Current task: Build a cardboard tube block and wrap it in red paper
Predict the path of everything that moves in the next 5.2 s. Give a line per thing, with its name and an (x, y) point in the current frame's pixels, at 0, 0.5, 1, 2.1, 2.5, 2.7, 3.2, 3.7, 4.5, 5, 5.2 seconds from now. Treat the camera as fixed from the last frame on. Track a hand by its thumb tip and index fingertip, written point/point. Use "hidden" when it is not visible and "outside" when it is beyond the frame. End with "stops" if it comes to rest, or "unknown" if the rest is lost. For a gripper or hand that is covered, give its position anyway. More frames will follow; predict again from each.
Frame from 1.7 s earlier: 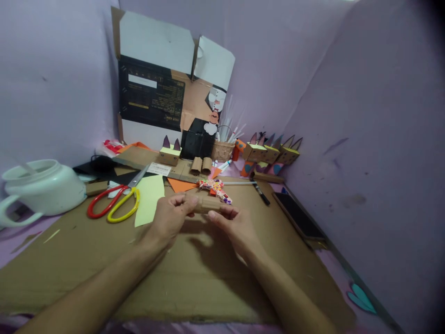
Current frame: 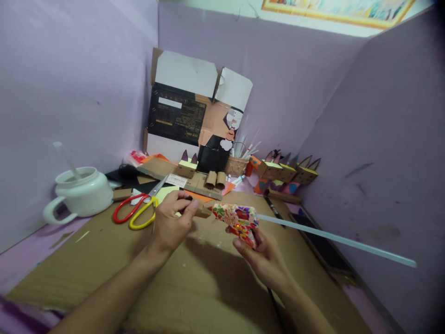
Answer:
brown cardboard tube: (198, 209) (201, 211) (202, 212) (203, 212) (203, 212) (205, 214) (209, 222) (223, 224) (225, 229) stops
floral hot glue gun: (238, 220) (237, 222) (236, 222) (236, 223) (236, 223) (243, 214) (237, 201) (240, 207) stops
left hand: (195, 201)/(200, 208) (201, 206)/(203, 214) (202, 207)/(203, 214) (203, 206)/(204, 214) (203, 207)/(204, 215) (203, 207)/(204, 215) (205, 208)/(204, 216) (215, 217)/(212, 225) (225, 223)/(221, 225) stops
right hand: (233, 238)/(230, 225) (232, 239)/(230, 231) (230, 240)/(230, 233) (231, 240)/(232, 236) (231, 239)/(231, 236) (235, 229)/(235, 218) (238, 208)/(244, 214) (235, 221)/(229, 226) (230, 230)/(233, 239) stops

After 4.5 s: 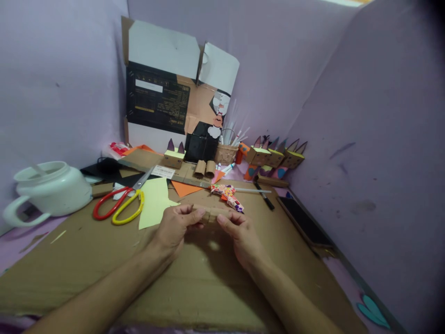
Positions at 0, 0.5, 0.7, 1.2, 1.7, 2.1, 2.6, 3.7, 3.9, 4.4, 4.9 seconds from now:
brown cardboard tube: (211, 217) (210, 217) (210, 217) (210, 217) (210, 218) (209, 218) (211, 210) (210, 208) (203, 220) (206, 213) (213, 212)
left hand: (210, 211)/(207, 214) (209, 211)/(207, 215) (210, 210)/(206, 215) (208, 211)/(206, 217) (208, 212)/(208, 216) (210, 213)/(208, 218) (208, 211)/(209, 214) (200, 202)/(204, 202) (198, 208)/(204, 210) (196, 205)/(203, 203) (202, 204)/(204, 207)
right hand: (215, 218)/(220, 225) (216, 219)/(219, 226) (216, 219)/(218, 225) (216, 218)/(215, 223) (216, 220)/(215, 224) (216, 220)/(215, 223) (220, 212)/(215, 216) (218, 223)/(229, 201) (212, 232)/(222, 211) (224, 215)/(225, 213) (217, 216)/(216, 215)

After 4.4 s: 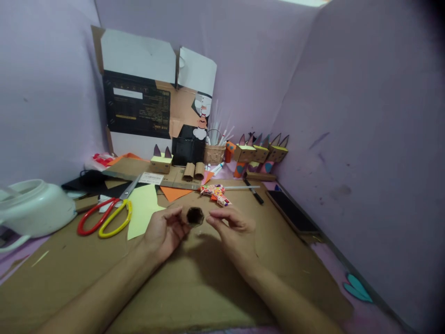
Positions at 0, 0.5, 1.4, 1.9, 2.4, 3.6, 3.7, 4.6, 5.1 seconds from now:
brown cardboard tube: (193, 216) (200, 214) (202, 219) (163, 199) (163, 209) (187, 218) (187, 217) (187, 216) (150, 182)
brown cardboard tube: (189, 172) (189, 172) (189, 172) (186, 169) (192, 179) (201, 214) (201, 214) (200, 215) (198, 164)
left hand: (184, 209)/(190, 206) (189, 207)/(192, 210) (202, 234)/(205, 218) (166, 199)/(163, 191) (162, 210)/(163, 202) (186, 231)/(191, 215) (187, 231)/(192, 216) (186, 229)/(189, 217) (153, 187)/(151, 188)
right hand: (210, 216)/(210, 214) (203, 218)/(203, 217) (210, 206)/(211, 201) (182, 166)/(189, 165) (184, 180)/(185, 175) (191, 231)/(193, 213) (190, 231)/(194, 214) (190, 235)/(192, 214) (190, 171)/(196, 173)

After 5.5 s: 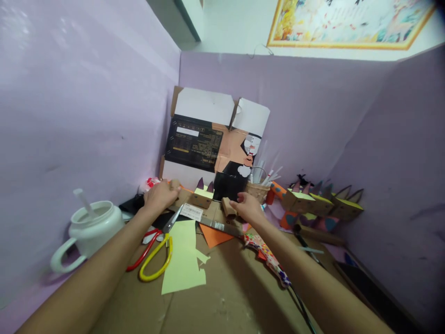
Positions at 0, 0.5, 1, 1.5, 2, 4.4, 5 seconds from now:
brown cardboard tube: (175, 186) (190, 192) stops
left hand: (179, 188)/(171, 187) (244, 269)/(237, 284) (258, 274)/(243, 295) (250, 267)/(233, 287) (264, 293)/(252, 293) unknown
right hand: (232, 202)/(236, 197) (260, 280)/(258, 272) (273, 283)/(264, 278) (276, 282)/(275, 287) (264, 299)/(259, 282) unknown

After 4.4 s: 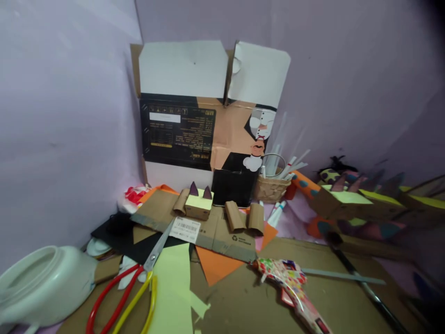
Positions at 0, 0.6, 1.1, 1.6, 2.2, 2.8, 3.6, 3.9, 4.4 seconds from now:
floral hot glue gun: (289, 283) (289, 283) (293, 298) (298, 284) (309, 260) (305, 271) stops
red and yellow scissors: (138, 283) (138, 283) (138, 283) (138, 283) (138, 283) (116, 301) outside outside outside
black paper sheet: (132, 243) (132, 243) (132, 243) (132, 243) (132, 243) (132, 243) (132, 243) (132, 243) (151, 262)

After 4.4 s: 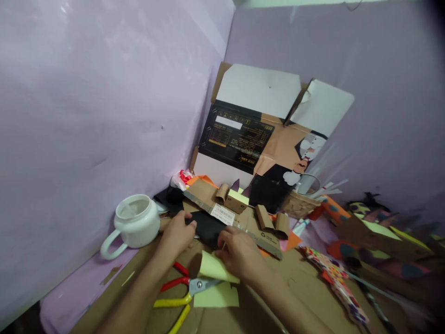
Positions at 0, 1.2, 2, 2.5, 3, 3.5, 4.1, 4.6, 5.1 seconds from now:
black paper sheet: (203, 227) (211, 198) (205, 193) (207, 191) (209, 187) (209, 187) (212, 192) stops
orange paper sheet: (290, 242) (263, 228) (265, 218) (265, 217) (274, 211) (275, 211) (271, 216) (270, 216) (267, 219)
red paper sheet: hidden (230, 218) (230, 218) (225, 216) (226, 206) (227, 206) (224, 215) stops
flat cardboard piece with white label: (226, 212) (237, 195) hidden hidden hidden hidden hidden hidden hidden
left hand: (192, 221)/(192, 218) (217, 212)/(223, 210) (218, 200)/(224, 193) (217, 203)/(224, 197) (211, 201)/(218, 194) (212, 203)/(218, 196) (211, 203)/(218, 198) (212, 201)/(218, 199) (211, 199)/(217, 197)
right hand: (220, 251)/(219, 250) (232, 195)/(230, 194) (259, 224)/(250, 214) (230, 231)/(229, 215) (241, 201)/(234, 201) (239, 200)/(235, 200) (228, 220)/(225, 207) (228, 218)/(229, 218) (230, 230)/(229, 232)

